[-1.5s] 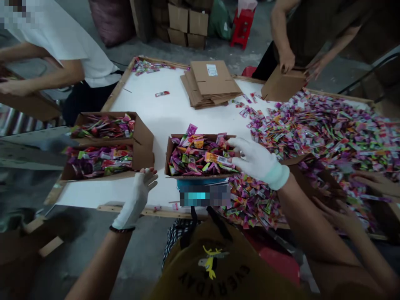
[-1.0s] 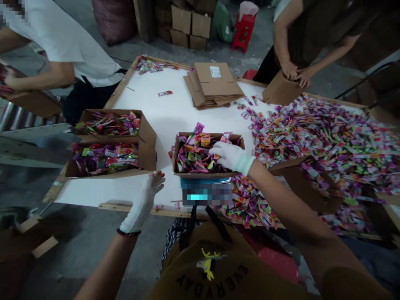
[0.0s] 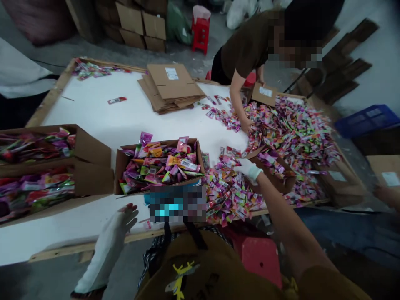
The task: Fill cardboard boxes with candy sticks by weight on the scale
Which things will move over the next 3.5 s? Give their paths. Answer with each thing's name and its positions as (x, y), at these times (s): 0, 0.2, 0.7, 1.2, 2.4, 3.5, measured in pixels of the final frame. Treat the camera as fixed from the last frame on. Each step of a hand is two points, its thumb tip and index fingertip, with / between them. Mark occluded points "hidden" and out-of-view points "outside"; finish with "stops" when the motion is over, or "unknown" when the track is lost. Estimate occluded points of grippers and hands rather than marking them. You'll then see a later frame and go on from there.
handful of pink candy sticks: (233, 157) (228, 146) (156, 163) hidden hidden hidden
handful of pink and green candy sticks: hidden hidden hidden hidden (223, 137) (233, 161)
left hand: (126, 210)/(127, 208) (128, 207)/(129, 206) (121, 217)/(124, 214) (131, 215)/(133, 212) (133, 219)/(136, 216) (182, 223)/(187, 221)
right hand: (234, 168)/(234, 167) (233, 154)/(235, 153) (163, 169)/(151, 149) (226, 193)/(231, 180) (217, 141)/(216, 145) (224, 165)/(225, 169)

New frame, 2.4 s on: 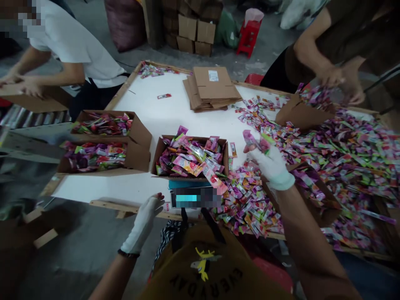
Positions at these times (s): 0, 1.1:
handful of pink and green candy sticks: (255, 142) (261, 169)
left hand: (159, 196)/(161, 195) (197, 215)/(201, 215)
right hand: (248, 145)/(245, 149) (250, 171)/(250, 175)

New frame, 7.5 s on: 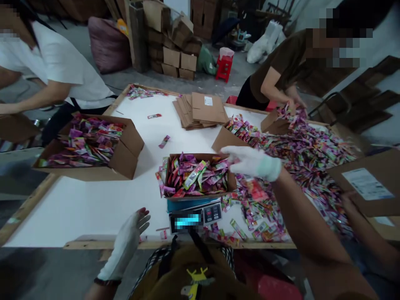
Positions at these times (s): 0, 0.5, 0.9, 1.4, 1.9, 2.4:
single wrapped candy stick: hidden hidden hidden (248, 156) (236, 171) hidden
left hand: (140, 212)/(144, 210) (145, 212)/(148, 209) (143, 215)/(147, 212) (137, 221)/(141, 217) (138, 200)/(141, 199) (158, 163)/(161, 161)
right hand: (231, 169)/(221, 154) (269, 183)/(268, 181) (244, 164)/(246, 155) (257, 154)/(262, 154) (236, 170)/(235, 171) (202, 182)/(207, 186)

